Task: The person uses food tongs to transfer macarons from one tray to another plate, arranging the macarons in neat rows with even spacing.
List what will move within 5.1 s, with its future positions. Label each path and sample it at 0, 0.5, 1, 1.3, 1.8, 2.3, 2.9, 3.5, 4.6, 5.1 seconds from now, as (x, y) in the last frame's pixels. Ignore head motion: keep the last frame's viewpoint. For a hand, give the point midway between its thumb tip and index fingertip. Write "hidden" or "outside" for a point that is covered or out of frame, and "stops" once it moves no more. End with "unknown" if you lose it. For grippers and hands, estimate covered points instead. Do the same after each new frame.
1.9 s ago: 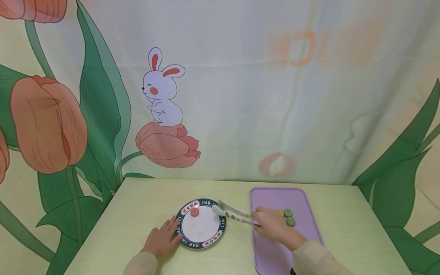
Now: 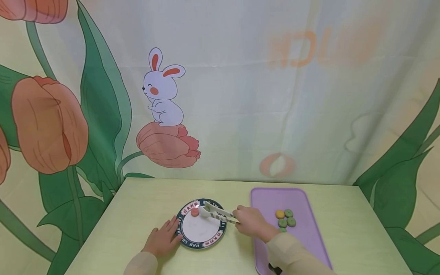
white food tongs: (221, 215) (218, 215) (217, 215) (217, 215) (219, 214) (224, 215) (233, 217) (239, 218) (257, 222) (262, 224)
right hand: (231, 211) (229, 212) (228, 212) (228, 212) (231, 210) (237, 212) (244, 214) (252, 216) (263, 223) (270, 222)

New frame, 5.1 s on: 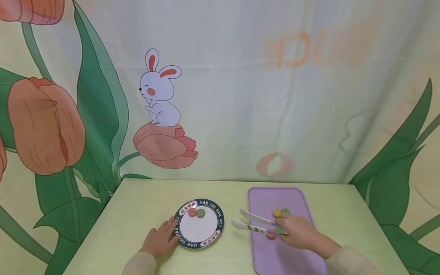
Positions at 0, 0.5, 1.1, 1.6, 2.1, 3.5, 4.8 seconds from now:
white food tongs: (259, 223) (267, 225) (275, 227) (278, 230) (283, 233) (290, 238) (290, 233)
pink macaron: (271, 235) (271, 235) (271, 235) (271, 235) (271, 235) (273, 233) (272, 226)
right hand: (267, 221) (275, 223) (282, 227) (287, 229) (290, 232) (296, 239) (297, 233)

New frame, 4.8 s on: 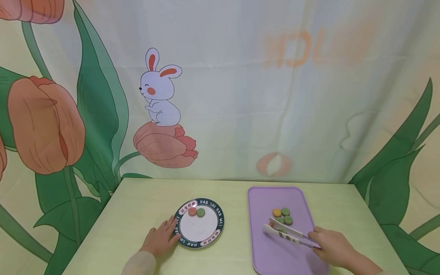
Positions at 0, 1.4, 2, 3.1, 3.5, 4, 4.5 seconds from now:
white food tongs: (289, 233) (289, 235) (285, 232) (275, 223) (272, 221) (263, 219) (259, 218)
pink macaron: (272, 226) (270, 228) (267, 225) (258, 215) (254, 212) (245, 210) (241, 210)
right hand: (296, 233) (295, 235) (293, 232) (283, 223) (278, 220) (270, 218) (266, 219)

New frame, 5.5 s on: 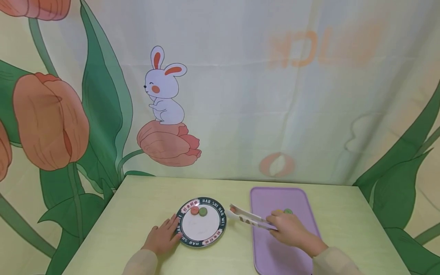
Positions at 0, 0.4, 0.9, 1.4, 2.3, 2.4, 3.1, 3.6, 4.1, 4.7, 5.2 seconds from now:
white food tongs: (250, 218) (247, 218) (242, 219) (237, 219) (231, 217) stops
pink macaron: (234, 210) (230, 210) (225, 211) (221, 211) (216, 211) stops
right hand: (259, 217) (256, 216) (250, 216) (246, 216) (241, 215) (241, 215) (238, 213) (236, 213) (235, 213) (236, 214) (238, 214)

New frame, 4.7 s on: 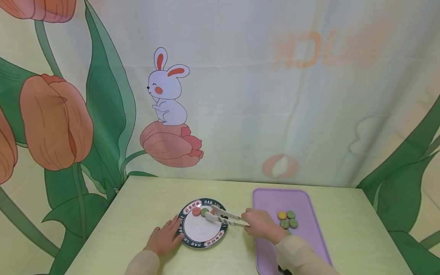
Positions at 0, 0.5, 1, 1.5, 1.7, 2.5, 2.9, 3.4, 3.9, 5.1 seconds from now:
white food tongs: (228, 217) (230, 218) (231, 219) (229, 218) (232, 218) (242, 219) (246, 219) (255, 219) (265, 218) (285, 218)
right hand: (239, 215) (240, 215) (242, 216) (240, 216) (244, 215) (251, 215) (256, 216) (264, 216) (272, 216) (292, 219)

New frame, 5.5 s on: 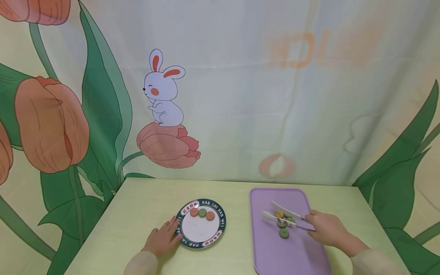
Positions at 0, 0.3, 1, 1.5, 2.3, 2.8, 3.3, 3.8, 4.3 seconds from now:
yellow macaron: (279, 215) (279, 215) (279, 215) (279, 215) (280, 211) (280, 210) (279, 208) (274, 207) (267, 206)

